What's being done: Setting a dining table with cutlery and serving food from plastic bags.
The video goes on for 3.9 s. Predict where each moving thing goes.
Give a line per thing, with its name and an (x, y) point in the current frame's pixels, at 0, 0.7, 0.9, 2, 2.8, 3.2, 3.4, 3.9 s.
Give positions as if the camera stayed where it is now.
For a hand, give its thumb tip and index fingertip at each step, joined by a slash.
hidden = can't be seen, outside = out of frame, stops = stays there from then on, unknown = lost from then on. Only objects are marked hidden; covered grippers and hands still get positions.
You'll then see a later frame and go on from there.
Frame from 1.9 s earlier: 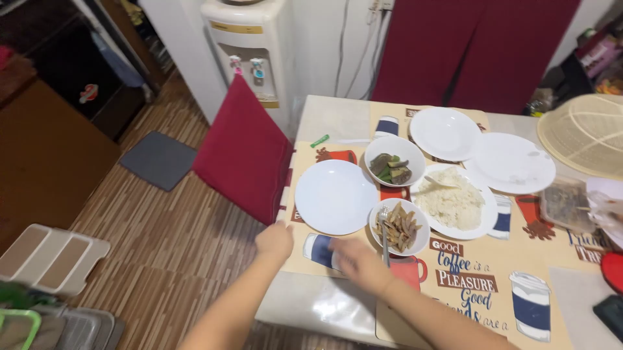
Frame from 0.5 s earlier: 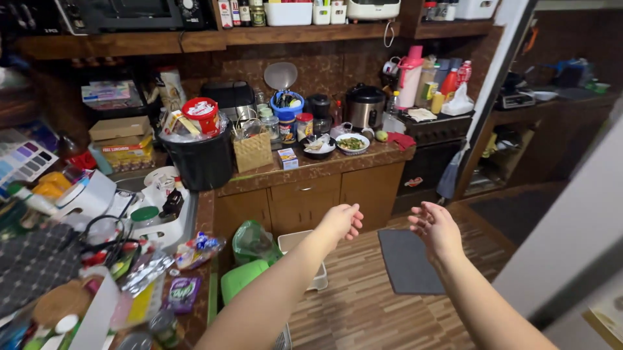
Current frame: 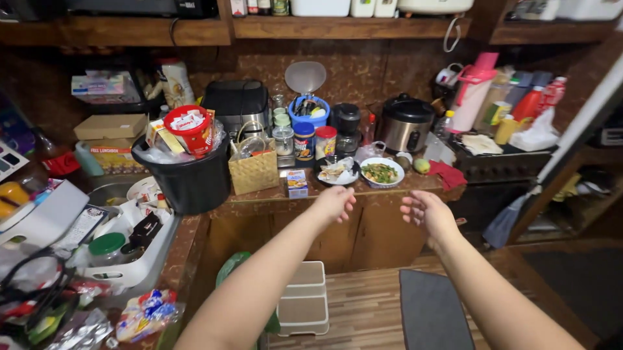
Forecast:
bunch of metal forks and spoons: hidden hidden hidden hidden hidden (309, 100) (308, 101) (295, 112)
left hand: (351, 191)/(352, 203) (309, 125)/(307, 131) (300, 119)/(298, 125) (302, 119)/(299, 125) (318, 115)/(307, 107) (315, 102)/(315, 107) (313, 96)/(313, 104) (301, 112)/(302, 115)
right hand: (417, 193)/(413, 194) (351, 115)/(354, 114) (336, 108)/(338, 104) (314, 116)/(318, 117) (315, 100)/(316, 98) (312, 89)/(312, 87) (313, 84)/(309, 80) (315, 95)/(313, 94)

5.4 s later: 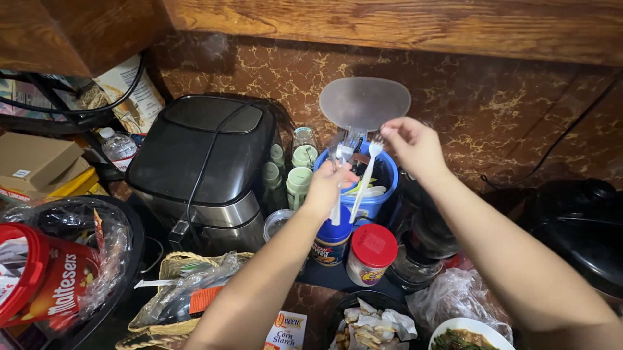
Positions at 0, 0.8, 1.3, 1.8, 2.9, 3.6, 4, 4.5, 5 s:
bunch of metal forks and spoons: (338, 173) (332, 178) (329, 181) (326, 179) (337, 176) (256, 184) (264, 181) (273, 182) (276, 179)
left hand: (347, 166)/(350, 166) (329, 155)/(341, 178) (346, 174)/(335, 183) (343, 174)/(334, 181) (362, 179)/(353, 180) (266, 174)/(269, 185) (275, 175)/(277, 185) (281, 175)/(284, 186) (287, 172)/(288, 181)
right hand: (385, 131)/(383, 130) (376, 178)/(388, 172) (364, 177)/(384, 175) (386, 157)/(391, 152) (355, 147)/(356, 151) (320, 170)/(303, 169) (317, 165)/(305, 158) (322, 176)/(316, 171) (342, 131)/(337, 129)

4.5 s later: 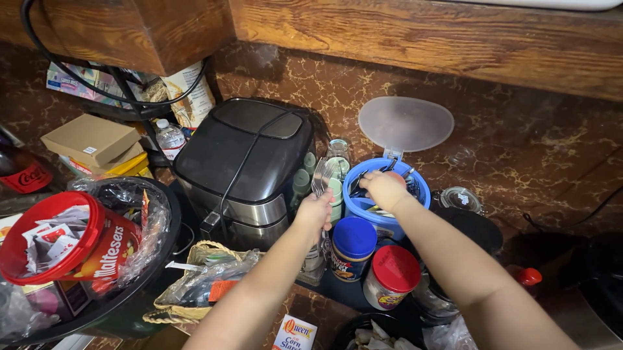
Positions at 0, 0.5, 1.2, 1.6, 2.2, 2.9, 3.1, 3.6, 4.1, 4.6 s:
bunch of metal forks and spoons: (320, 194) (324, 192) (321, 192) (322, 191) (324, 191) (333, 194) (331, 192) (340, 177) stops
left hand: (330, 189)/(330, 200) (336, 186)/(336, 195) (333, 186)/(334, 195) (334, 185)/(334, 194) (335, 186)/(336, 196) (345, 189)/(347, 197) (343, 187)/(344, 197) (355, 172)/(355, 183) (346, 174)/(347, 184) (350, 175)/(349, 185)
right hand: (368, 195)/(363, 189) (399, 154)/(394, 151) (374, 165)/(361, 160) (379, 166)/(369, 160) (388, 175)/(381, 166) (381, 185)/(380, 183) (383, 177)/(382, 176) (414, 159)/(403, 148) (376, 178)/(373, 176) (372, 175)/(366, 167)

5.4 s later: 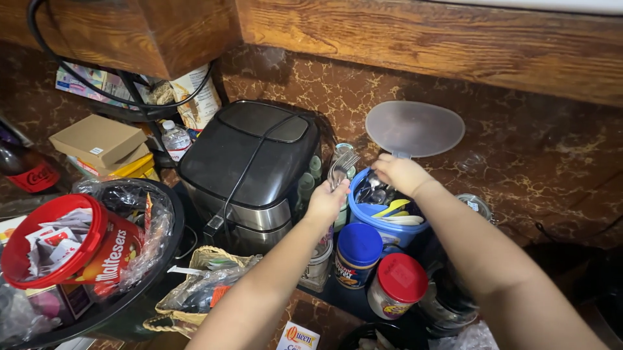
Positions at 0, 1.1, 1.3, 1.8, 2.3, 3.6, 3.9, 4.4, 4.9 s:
bunch of metal forks and spoons: (336, 185) (374, 192) (379, 194) (379, 197) (379, 199) outside outside outside hidden
left hand: (348, 180)/(348, 189) (385, 172)/(389, 180) (388, 185)/(393, 192) (390, 193)/(393, 197) (390, 194)/(394, 199) outside outside outside unknown
right hand: (377, 176)/(374, 170) (416, 152)/(410, 147) (414, 158)/(405, 149) (410, 168)/(407, 153) (412, 173)/(410, 160) outside outside outside unknown

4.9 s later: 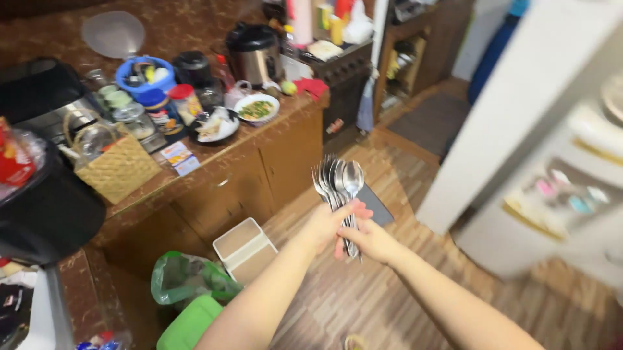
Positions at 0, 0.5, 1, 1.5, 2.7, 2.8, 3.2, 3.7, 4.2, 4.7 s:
bunch of metal forks and spoons: (342, 201) (514, 302) outside outside outside outside outside outside hidden outside
left hand: (353, 202)/(360, 208) (552, 314)/(555, 312) outside outside outside outside outside outside outside outside
right hand: (341, 228)/(336, 238) (500, 337)/(494, 346) outside outside outside outside outside outside outside outside

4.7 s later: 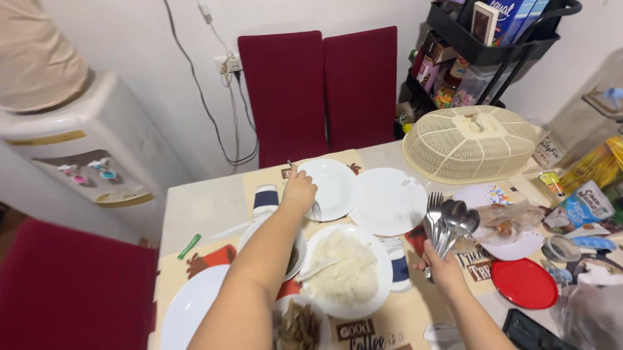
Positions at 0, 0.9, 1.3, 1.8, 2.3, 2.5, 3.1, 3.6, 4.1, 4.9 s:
bunch of metal forks and spoons: (445, 233) (418, 228) (431, 201) (482, 215) outside outside outside outside outside outside
metal fork: (305, 192) (318, 192) stops
white plate with faint print: (387, 201) (387, 201) (399, 199) (428, 206) outside outside outside stops
left hand: (310, 197)/(309, 194) (322, 206)/(324, 200) (344, 202)/(343, 200) (372, 206)/(353, 198) outside/(375, 339) outside outside outside outside outside
right hand: (427, 242)/(426, 256) (406, 237)/(396, 236) (416, 212)/(411, 215) (466, 232)/(454, 229) outside outside outside outside outside outside

